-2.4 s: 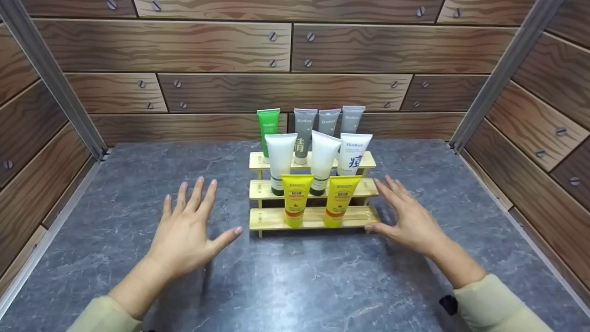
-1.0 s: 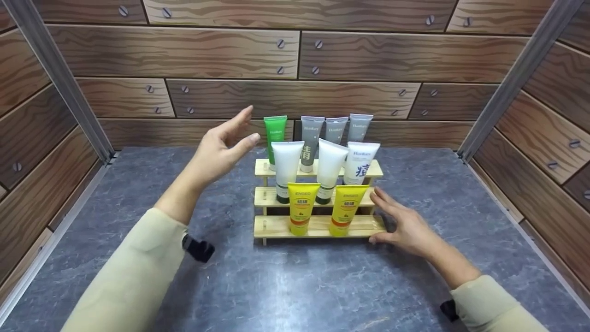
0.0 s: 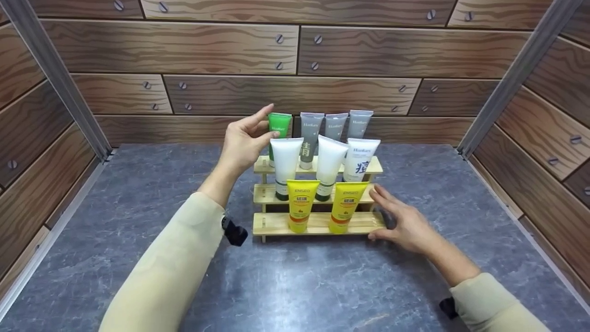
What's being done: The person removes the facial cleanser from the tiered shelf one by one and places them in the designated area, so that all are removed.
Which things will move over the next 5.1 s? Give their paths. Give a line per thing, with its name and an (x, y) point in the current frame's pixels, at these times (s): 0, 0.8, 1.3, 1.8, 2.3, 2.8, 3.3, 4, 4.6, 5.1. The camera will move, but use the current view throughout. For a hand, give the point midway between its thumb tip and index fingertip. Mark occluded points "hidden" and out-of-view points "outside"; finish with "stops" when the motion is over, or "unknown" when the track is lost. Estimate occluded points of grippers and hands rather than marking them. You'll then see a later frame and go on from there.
green cleanser tube: (278, 135) (244, 133) (228, 151) (228, 173) (230, 185) (236, 189) (238, 193) stops
left hand: (286, 125) (251, 115) (236, 136) (239, 159) (241, 170) (246, 175) (249, 180) (252, 185) (249, 185) (245, 184)

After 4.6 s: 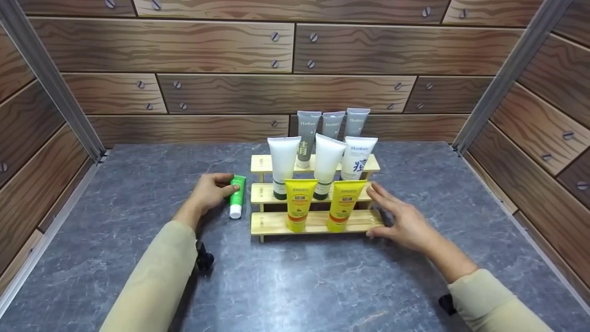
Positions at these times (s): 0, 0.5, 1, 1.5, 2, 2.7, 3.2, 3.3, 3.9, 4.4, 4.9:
gray cleanser tube: (306, 138) (306, 138) (306, 138) (306, 138) (306, 138) (306, 138) (307, 139) (308, 139) (308, 138) (300, 136) (290, 129)
left hand: (246, 184) (242, 184) (232, 173) (242, 141) (274, 112) (311, 121) (319, 128) (319, 129) (317, 131) (307, 128) (299, 123)

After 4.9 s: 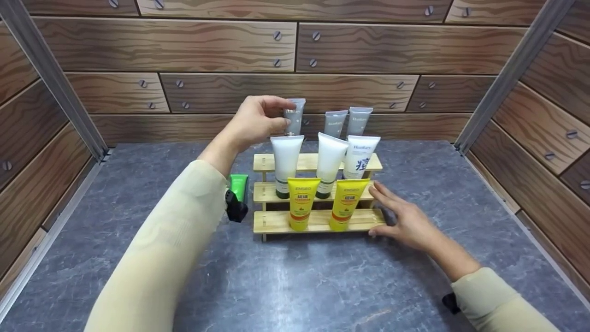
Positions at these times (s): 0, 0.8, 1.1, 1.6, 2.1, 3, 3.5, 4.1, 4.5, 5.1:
gray cleanser tube: (292, 128) (268, 128) (257, 128) (232, 129) (217, 141) (212, 171) (213, 182) (217, 191) (217, 192) (220, 197)
left hand: (301, 122) (279, 118) (268, 116) (243, 117) (229, 129) (224, 158) (225, 168) (229, 177) (230, 179) (230, 185)

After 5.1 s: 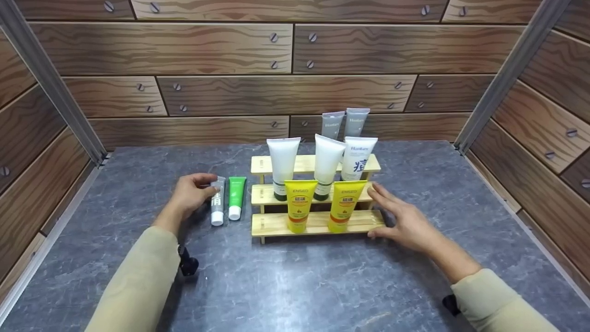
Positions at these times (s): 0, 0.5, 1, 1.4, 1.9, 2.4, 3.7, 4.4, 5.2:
left hand: (229, 187) (230, 188) (229, 188) (228, 188) (222, 183) (224, 161) (313, 113) (336, 120) (348, 131)

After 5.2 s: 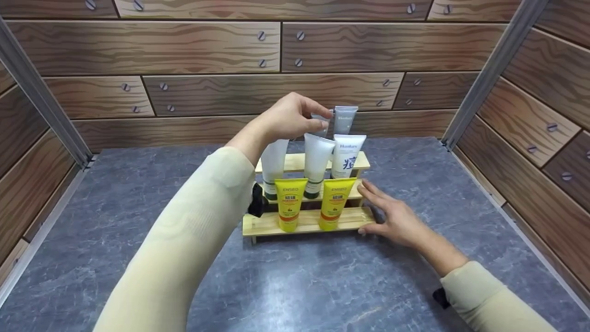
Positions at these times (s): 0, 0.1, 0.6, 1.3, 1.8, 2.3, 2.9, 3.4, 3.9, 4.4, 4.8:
gray cleanser tube: (321, 131) (321, 131) (319, 131) (308, 126) (290, 115) (257, 107) (227, 111) (211, 117) (192, 132) (182, 152) (182, 168)
left hand: (337, 128) (337, 128) (330, 131) (318, 120) (298, 104) (263, 97) (234, 100) (218, 106) (200, 119) (189, 134) (189, 148)

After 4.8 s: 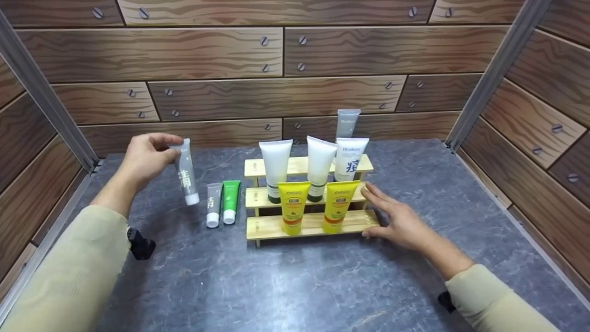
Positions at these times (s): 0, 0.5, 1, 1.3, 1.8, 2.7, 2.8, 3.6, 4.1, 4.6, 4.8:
gray cleanser tube: (186, 172) (183, 189) (184, 198) (187, 196) (191, 200) (192, 207) stops
left hand: (193, 153) (193, 170) (197, 180) (199, 181) (202, 186) (205, 195) (205, 195) (205, 193) (199, 188) (203, 166) (212, 150)

